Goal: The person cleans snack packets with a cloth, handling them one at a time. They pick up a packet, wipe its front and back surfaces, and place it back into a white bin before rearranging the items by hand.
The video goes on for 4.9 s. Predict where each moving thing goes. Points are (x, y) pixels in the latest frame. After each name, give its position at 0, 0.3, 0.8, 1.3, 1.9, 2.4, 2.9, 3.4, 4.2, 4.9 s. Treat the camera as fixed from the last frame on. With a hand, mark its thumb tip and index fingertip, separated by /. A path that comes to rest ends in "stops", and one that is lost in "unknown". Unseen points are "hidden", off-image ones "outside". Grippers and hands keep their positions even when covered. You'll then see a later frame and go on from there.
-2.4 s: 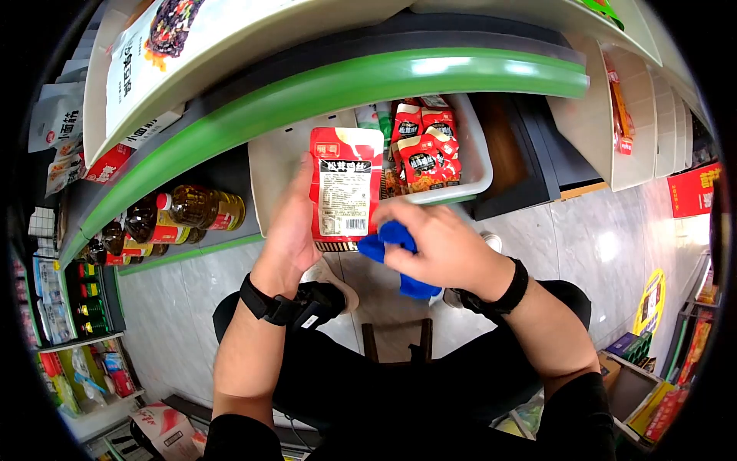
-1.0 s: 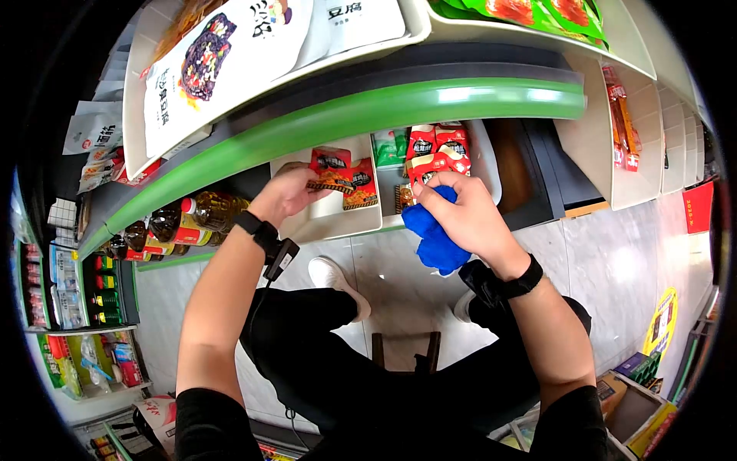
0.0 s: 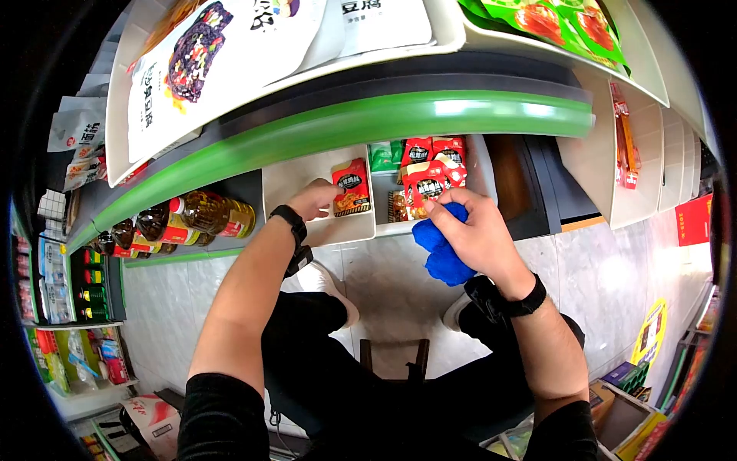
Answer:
blue cleaning cloth: (444, 245) (442, 244) (464, 228) (457, 217) (440, 212) (440, 208) (456, 237) (456, 264) (396, 216) (379, 234)
red snack packet: (427, 188) (427, 188) (427, 188) (427, 188) (416, 187) (421, 179) (408, 192) (383, 217) (391, 228) (388, 227)
left hand: (346, 191)/(340, 191) (347, 185)/(342, 184) (343, 168)/(340, 169) (365, 201)/(383, 200) (305, 195)/(320, 193) (309, 200)/(324, 200) (359, 207)/(367, 198) (386, 225)/(397, 204) (392, 239)/(400, 201) (388, 248)/(398, 214)
right hand: (430, 206)/(435, 214) (427, 206)/(432, 213) (451, 178)/(455, 190) (430, 183)/(447, 181) (422, 194)/(441, 188) (425, 186)/(443, 180) (435, 185)/(424, 183) (449, 192)/(440, 211) (408, 251)/(390, 206) (398, 271)/(376, 232)

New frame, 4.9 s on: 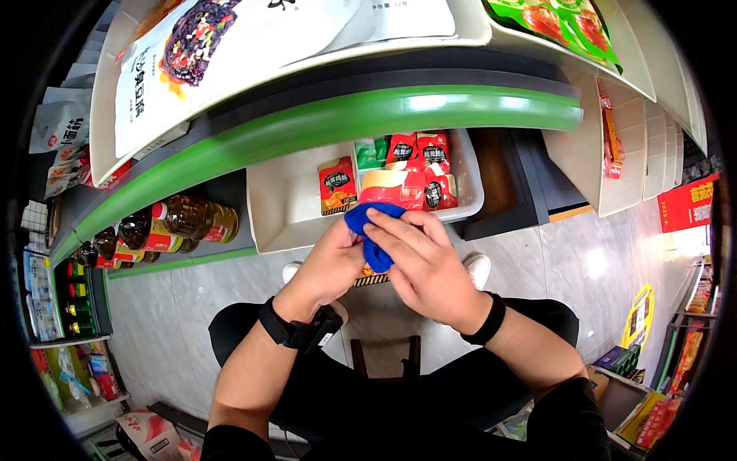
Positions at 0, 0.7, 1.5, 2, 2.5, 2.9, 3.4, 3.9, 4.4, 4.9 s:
blue cleaning cloth: (374, 230) (381, 229) (394, 214) (381, 224) (434, 191) (391, 210) (399, 211) (404, 204) (381, 226) (367, 250)
red snack packet: (385, 222) (390, 233) (393, 241) (392, 240) (381, 225) (399, 237) (387, 225) (393, 228) (384, 222) (378, 215)
left hand: (382, 244)/(391, 210) (382, 250)/(398, 215) (387, 234)/(401, 230) (386, 239)/(397, 227) (374, 210)/(392, 207) (380, 222)/(396, 214) (372, 209)/(389, 197) (374, 215)/(393, 207) (362, 212)/(381, 202) (344, 191)/(379, 195)
right hand: (395, 267)/(372, 229) (398, 256)/(380, 222) (408, 233)/(393, 198) (398, 244)/(382, 210) (442, 206)/(434, 165) (410, 227)/(395, 187) (417, 231)/(400, 184) (419, 228)/(409, 181) (398, 249)/(385, 208) (386, 274)/(365, 239)

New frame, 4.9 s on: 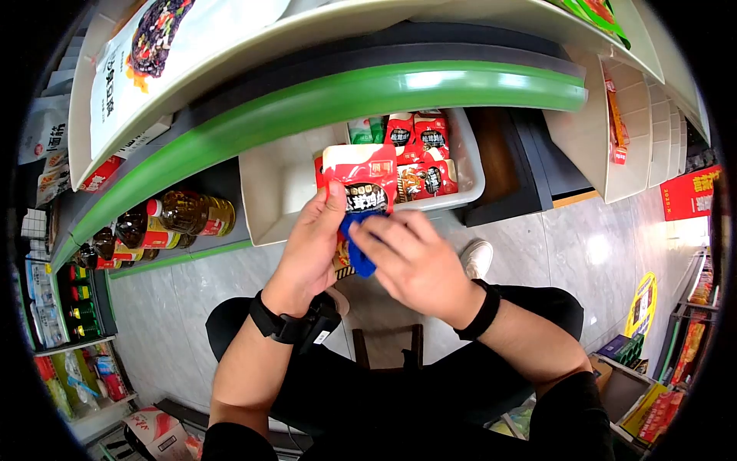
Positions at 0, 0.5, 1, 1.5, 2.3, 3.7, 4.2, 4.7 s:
blue cleaning cloth: (360, 240) (375, 212) (405, 211) (366, 243) (419, 205) (399, 244) (385, 256) (349, 249)
red snack packet: (360, 204) (376, 228) (374, 217) (364, 205) (335, 184) (324, 191) (355, 205) (344, 191)
left hand: (334, 178)/(372, 181) (346, 187)/(385, 195) (338, 180)/(382, 182) (329, 177)/(370, 181) (293, 167)/(331, 160) (283, 168)/(313, 161) (330, 181)/(319, 175) (309, 172)/(365, 165)
right hand: (382, 265)/(358, 228) (392, 235)/(378, 192) (408, 215)/(398, 174) (371, 272)/(348, 244) (431, 206)/(419, 180) (406, 230)/(401, 218) (374, 248)/(379, 218) (361, 277)/(342, 240)

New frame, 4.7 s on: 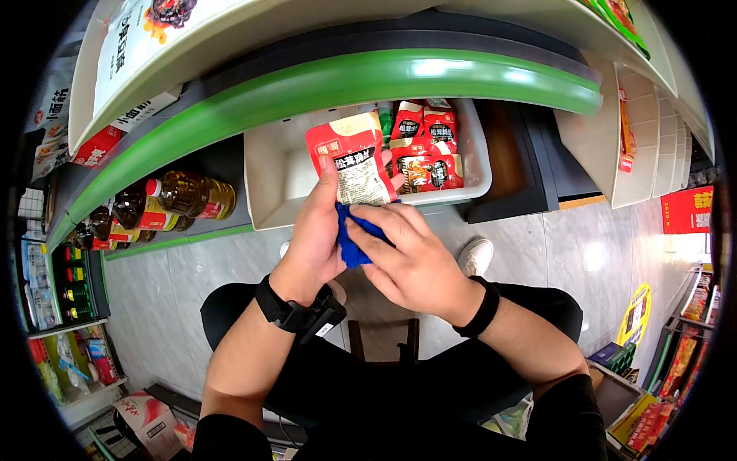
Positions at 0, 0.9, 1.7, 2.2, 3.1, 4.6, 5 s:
blue cleaning cloth: (358, 236) (355, 238) (456, 174) (451, 171) (381, 220) (392, 198) (370, 231)
red snack packet: (356, 176) (363, 182) (403, 237) (401, 238) (370, 202) (383, 227) (378, 222)
left hand: (321, 154)/(378, 151) (326, 154)/(382, 152) (404, 248)/(409, 178) (399, 244)/(407, 179) (336, 163)/(387, 173) (359, 179)/(398, 191) (353, 174)/(394, 188)
right hand: (368, 265)/(352, 226) (373, 264)/(357, 230) (474, 190)/(445, 159) (470, 194)/(442, 163) (375, 266)/(354, 237) (408, 208)/(395, 173) (384, 260)/(370, 226)

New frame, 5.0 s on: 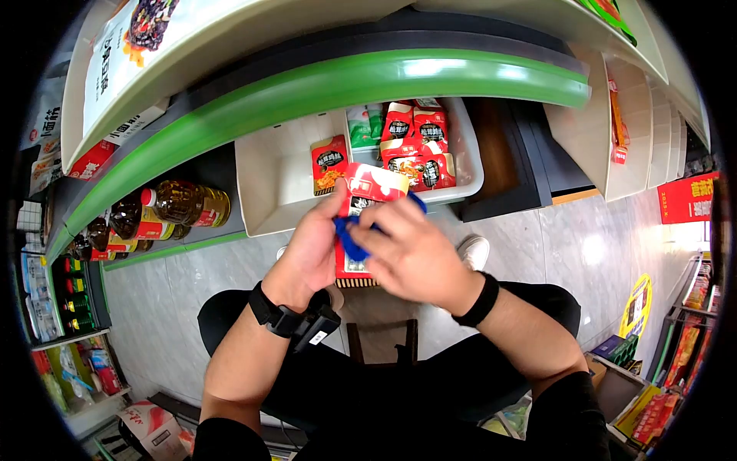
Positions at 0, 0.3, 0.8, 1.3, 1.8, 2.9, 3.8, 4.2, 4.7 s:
blue cleaning cloth: (359, 234) (371, 216) (379, 203) (447, 167) (370, 238) (364, 288) (388, 260) (384, 262) (406, 241)
red snack packet: (367, 225) (369, 231) (380, 242) (363, 214) (365, 224) (336, 197) (358, 218) (357, 213) (315, 172)
left hand: (340, 178)/(382, 190) (344, 182)/(386, 197) (357, 186)/(401, 196) (356, 189)/(371, 175) (337, 181)/(377, 190) (290, 157)/(346, 160) (318, 163)/(351, 151) (346, 177)/(338, 166) (298, 173)/(303, 170)
right hand: (374, 263)/(358, 229) (390, 224)/(374, 192) (392, 218)/(384, 189) (449, 168)/(456, 146) (371, 267)/(360, 245) (370, 288)/(370, 274) (367, 273)/(378, 235) (370, 246)/(366, 232) (392, 193)/(392, 204)

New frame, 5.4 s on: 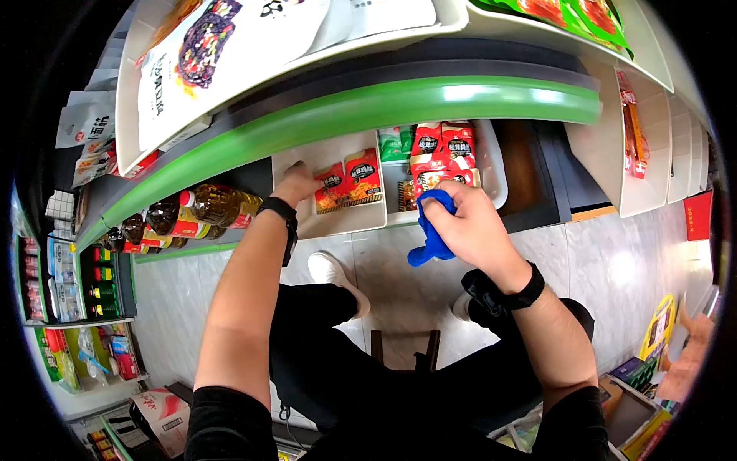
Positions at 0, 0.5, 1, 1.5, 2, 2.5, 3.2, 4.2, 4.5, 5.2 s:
blue cleaning cloth: (435, 228) (435, 229) (483, 207) (473, 210) (492, 204) (490, 203) (469, 193) (476, 202) (501, 176) (497, 185)
red snack packet: (447, 181) (447, 181) (447, 181) (447, 181) (427, 181) (424, 187) (411, 183) (411, 208) (403, 209) (392, 207)
left hand: (320, 181)/(307, 178) (332, 210)/(335, 210) (347, 164)/(348, 160) (399, 228)/(401, 207) (377, 226)/(378, 206) (374, 230)/(371, 216) (376, 203)/(371, 184) (405, 193)/(418, 181) (398, 193)/(411, 184) (383, 190)/(397, 178)
right hand: (428, 206)/(430, 213) (428, 204)/(435, 214) (479, 162)/(481, 166) (453, 176)/(458, 176) (436, 177)/(432, 169) (441, 188)/(428, 167) (451, 161)/(455, 153) (521, 168)/(507, 165) (562, 164)/(550, 149) (535, 157)/(519, 129)

